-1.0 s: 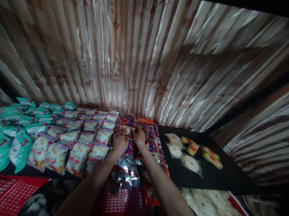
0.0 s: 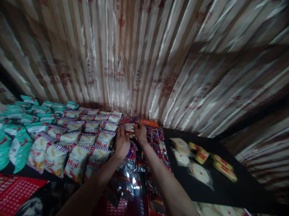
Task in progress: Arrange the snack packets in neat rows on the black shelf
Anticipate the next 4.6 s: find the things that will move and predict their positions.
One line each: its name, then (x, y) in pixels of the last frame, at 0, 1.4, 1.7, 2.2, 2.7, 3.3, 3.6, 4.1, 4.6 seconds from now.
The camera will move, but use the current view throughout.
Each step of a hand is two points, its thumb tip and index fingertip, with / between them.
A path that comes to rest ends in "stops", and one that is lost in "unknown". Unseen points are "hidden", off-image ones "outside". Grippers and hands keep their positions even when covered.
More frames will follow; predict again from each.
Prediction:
red and silver snack packet: (128, 170) (128, 170) (128, 170) (123, 161) (120, 169) (122, 165) (123, 167) (123, 166) (125, 170)
left hand: (126, 134)/(124, 127) (130, 139)/(125, 130) (128, 143)/(124, 133) (122, 194)/(120, 173) (101, 210)/(100, 188) (106, 206)/(107, 189) (108, 208)/(112, 192) (112, 198)/(112, 182) (128, 158)/(125, 144)
right hand: (136, 125)/(135, 122) (134, 128)/(135, 124) (138, 133)/(137, 128) (135, 169)/(135, 157) (130, 181)/(130, 166) (132, 177)/(133, 166) (134, 179)/(133, 168) (134, 176)/(137, 164) (133, 175)/(137, 164)

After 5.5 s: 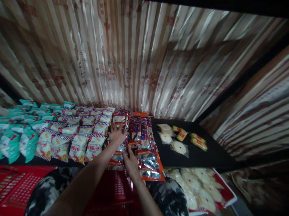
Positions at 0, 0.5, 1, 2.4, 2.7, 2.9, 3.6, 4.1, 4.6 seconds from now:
left hand: (125, 130)/(120, 123) (124, 131)/(122, 123) (124, 132)/(122, 124) (125, 132)/(122, 124) (125, 131)/(122, 124) (125, 131)/(122, 124) (123, 130)/(121, 124) (123, 129)/(121, 123) (130, 138)/(130, 131)
right hand: (124, 151)/(127, 144) (123, 147)/(127, 139) (128, 119)/(128, 120) unknown

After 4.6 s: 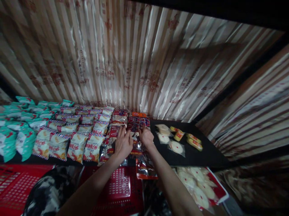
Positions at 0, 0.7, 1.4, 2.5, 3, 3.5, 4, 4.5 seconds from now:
red and silver snack packet: (144, 125) (144, 126) (139, 126) (117, 126) (117, 125) stops
left hand: (130, 137)/(129, 130) (129, 149)/(131, 143) (127, 149)/(126, 137) (116, 142)/(118, 133) (116, 141)/(119, 134) (128, 152)/(133, 147) (132, 160)/(138, 156) (129, 162)/(135, 158)
right hand: (139, 129)/(141, 127) (136, 132)/(140, 130) (147, 121)/(147, 122) (126, 122)/(127, 119) (125, 123)/(127, 121) (141, 129)/(141, 126) (140, 131)/(146, 132) (143, 133)/(144, 136)

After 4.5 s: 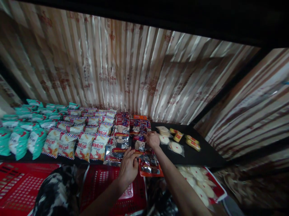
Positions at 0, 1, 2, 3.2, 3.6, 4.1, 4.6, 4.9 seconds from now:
red and silver snack packet: (140, 143) (144, 160) (124, 136) (121, 138) stops
red and silver snack packet: hidden hidden hidden (141, 129) (141, 129) (144, 127) (142, 128) (152, 135)
left hand: (133, 160)/(139, 157) (141, 170)/(138, 163) (119, 147)/(117, 141) (115, 150)/(116, 144) (118, 152)/(120, 147) (125, 159)/(129, 154) (129, 164)/(134, 159) (137, 168)/(141, 163)
right hand: (145, 134)/(146, 137) (146, 144)/(149, 146) (129, 135)/(132, 128) (126, 137)/(126, 132) (135, 137)/(135, 134) (138, 132)/(141, 129) (147, 131)/(145, 130) (161, 142)/(161, 141)

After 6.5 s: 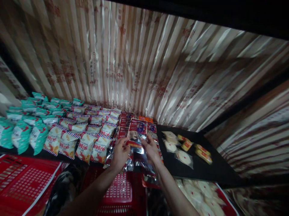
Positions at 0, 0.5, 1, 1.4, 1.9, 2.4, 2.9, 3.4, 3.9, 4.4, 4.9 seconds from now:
red and silver snack packet: (137, 134) (130, 120) (128, 118) stops
red and silver snack packet: hidden (150, 128) (150, 128) (150, 128) (150, 128) (151, 130) (148, 132) (160, 148) (148, 160) (142, 154) (142, 157)
left hand: (127, 146)/(129, 139) (125, 128)/(128, 124) (125, 126)/(128, 122) (126, 126)/(128, 123) (139, 145)/(144, 142) (155, 188)/(162, 186) (150, 187)/(156, 187) (148, 178)/(147, 169) (143, 168)/(138, 162) (136, 162)/(133, 156) (137, 164)/(132, 154)
right hand: (140, 138)/(142, 134) (134, 120)/(133, 119) (133, 118)/(132, 117) (134, 119)/(133, 118) (148, 131)/(147, 128) (147, 136)/(148, 133) (151, 133)/(150, 132) (169, 142)/(168, 142) (157, 152)/(155, 151) (148, 150)/(148, 149) (148, 160)/(148, 154)

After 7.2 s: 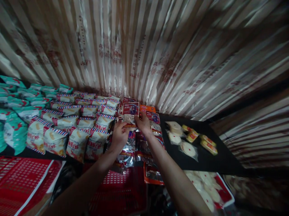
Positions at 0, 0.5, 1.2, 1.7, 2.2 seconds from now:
red and silver snack packet: (144, 144) (144, 144) (144, 144) (149, 150) (163, 154)
left hand: (127, 129)/(128, 123) (128, 126)/(131, 121) (155, 165)/(162, 159) (157, 186)/(165, 183) (149, 186)/(158, 183)
right hand: (136, 116)/(137, 112) (135, 119)/(134, 115) (154, 136)/(161, 130) (150, 140)/(154, 135) (160, 138)/(157, 139)

